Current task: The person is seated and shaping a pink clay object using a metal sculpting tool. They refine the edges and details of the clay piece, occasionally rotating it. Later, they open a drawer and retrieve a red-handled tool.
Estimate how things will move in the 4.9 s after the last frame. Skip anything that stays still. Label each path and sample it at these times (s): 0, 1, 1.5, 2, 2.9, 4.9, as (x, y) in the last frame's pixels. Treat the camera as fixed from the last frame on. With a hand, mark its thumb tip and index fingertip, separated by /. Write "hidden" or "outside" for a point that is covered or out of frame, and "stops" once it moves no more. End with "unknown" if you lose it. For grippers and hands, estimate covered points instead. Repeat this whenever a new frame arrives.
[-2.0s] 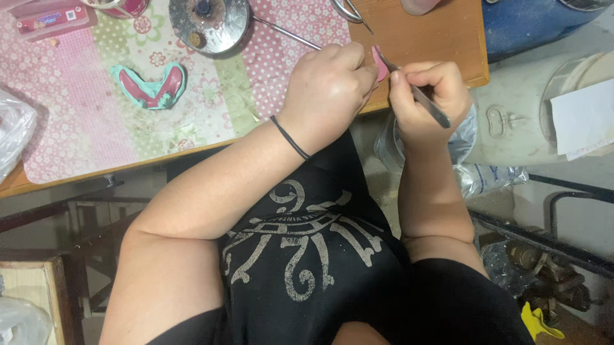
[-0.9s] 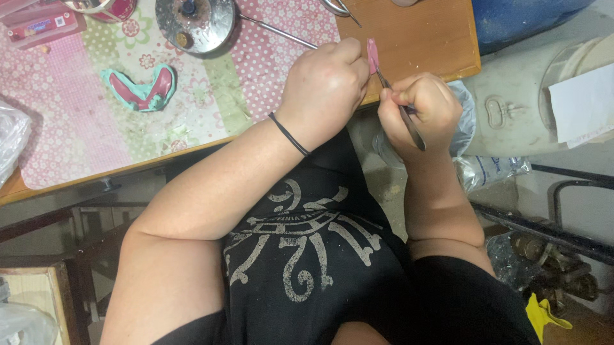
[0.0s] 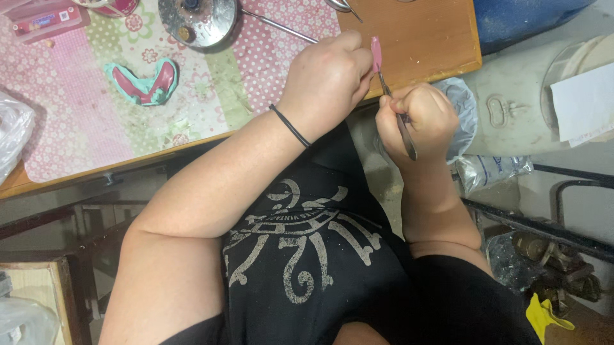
small pink clay strip: (376, 54) (254, 54) (287, 70) (299, 98) (527, 114) (180, 9)
flat metal scalpel: (397, 115) (323, 18) (336, 30) stops
left hand: (374, 59)/(352, 74) (259, 83)/(256, 83) (282, 89)/(274, 83) (299, 110)/(279, 85) (466, 124)/(485, 105) unknown
right hand: (390, 98)/(402, 115) (343, 26)/(336, 34) (289, 73)/(294, 78) (300, 102)/(302, 106) (522, 113)/(521, 119) (196, 8)/(200, 6)

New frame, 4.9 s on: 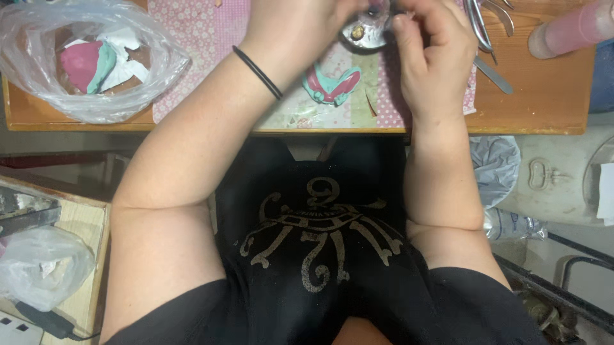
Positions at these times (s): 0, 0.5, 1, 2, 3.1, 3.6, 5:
small pink clay strip: (380, 10) (355, 50) (332, 85) (338, 91) hidden hidden hidden
right hand: (400, 14)/(395, 12) (382, 46)/(384, 30) (343, 75)/(342, 74) (350, 85)/(348, 85) (350, 90)/(339, 86) (339, 93)/(340, 87) (336, 100)/(343, 91)

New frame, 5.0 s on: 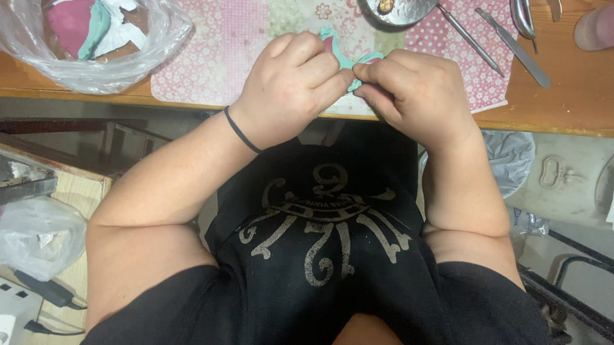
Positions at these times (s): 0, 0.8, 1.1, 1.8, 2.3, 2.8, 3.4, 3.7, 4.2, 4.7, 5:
U-shaped teal and pink dental mold: (348, 66) (348, 66) (352, 70) (347, 23) (342, 24) (343, 28) (337, 70) (331, 65) stops
torch bottle with pink liquid: (596, 29) (596, 29) (611, 39) (408, 88) (379, 91) (390, 89) (604, 31) (583, 32) stops
left hand: (337, 51)/(341, 72) (361, 107)/(340, 34) (360, 102)/(322, 23) (358, 50)/outside (352, 46)/outside (351, 52)/outside (350, 100)/(310, 24) (346, 101)/(327, 54) (348, 80)/(333, 76) (347, 76)/(312, 85) (347, 76)/(323, 82)
right hand: (354, 85)/(363, 75) (473, 72)/(482, 55) outside (387, 113)/(422, 53) (361, 116)/(392, 60) (374, 110)/(404, 60) (599, 34)/outside (552, 73)/(589, 71) (368, 83)/(370, 73) (362, 82)/(363, 71) (369, 77)/(377, 69)

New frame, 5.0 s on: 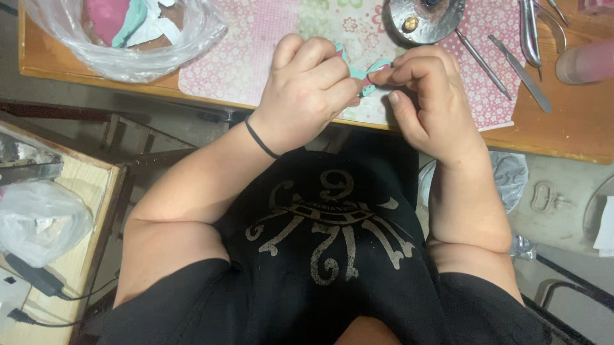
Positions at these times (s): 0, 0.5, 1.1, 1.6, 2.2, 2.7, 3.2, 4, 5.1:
wooden tool drawer: hidden hidden (464, 206) (447, 257) stops
red and black pliers: hidden hidden hidden (441, 206) (447, 210) (569, 267) (531, 250) (587, 300) (543, 244)
coil of metal wire: hidden hidden hidden (426, 220) (408, 198) (400, 210) (385, 234) (444, 200) (443, 208)
left hand: (372, 85)/(349, 88) (355, 81)/(350, 61) (369, 115)/(375, 85) (374, 223)/(375, 210) (380, 212)/(390, 211) (417, 225)/(409, 228) (337, 195)/(344, 181) (386, 170)/(407, 145) (428, 200)/(431, 216)
right hand: (393, 87)/(401, 80) (472, 128)/(478, 132) (441, 194)/(439, 184) (460, 238)/(461, 236) (442, 210)/(454, 206) (540, 247)/(529, 224) (491, 214)/(487, 211) (506, 217)/(549, 215) (499, 205)/(504, 204)

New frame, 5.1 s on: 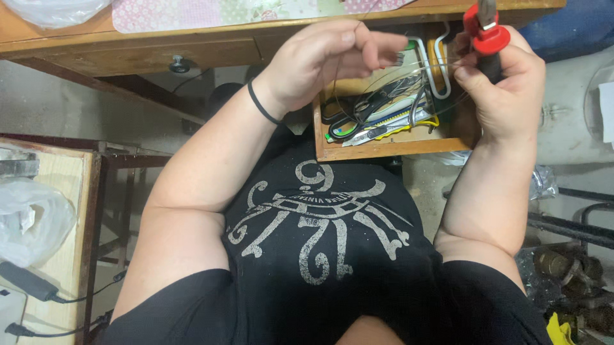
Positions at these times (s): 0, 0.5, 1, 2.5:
red and black pliers: (487, 40) (516, 30) (573, 65) (446, 86)
coil of metal wire: (398, 81) (428, 82) (418, 59) (347, 37)
left hand: (358, 37)/(372, 62) (391, 93)/(415, 111) (400, 61)/(412, 85) (403, 78)/(438, 36)
right hand: (455, 63)/(462, 63) (479, 49)/(486, 33) (575, 64)/(574, 49) (450, 119)/(426, 91)

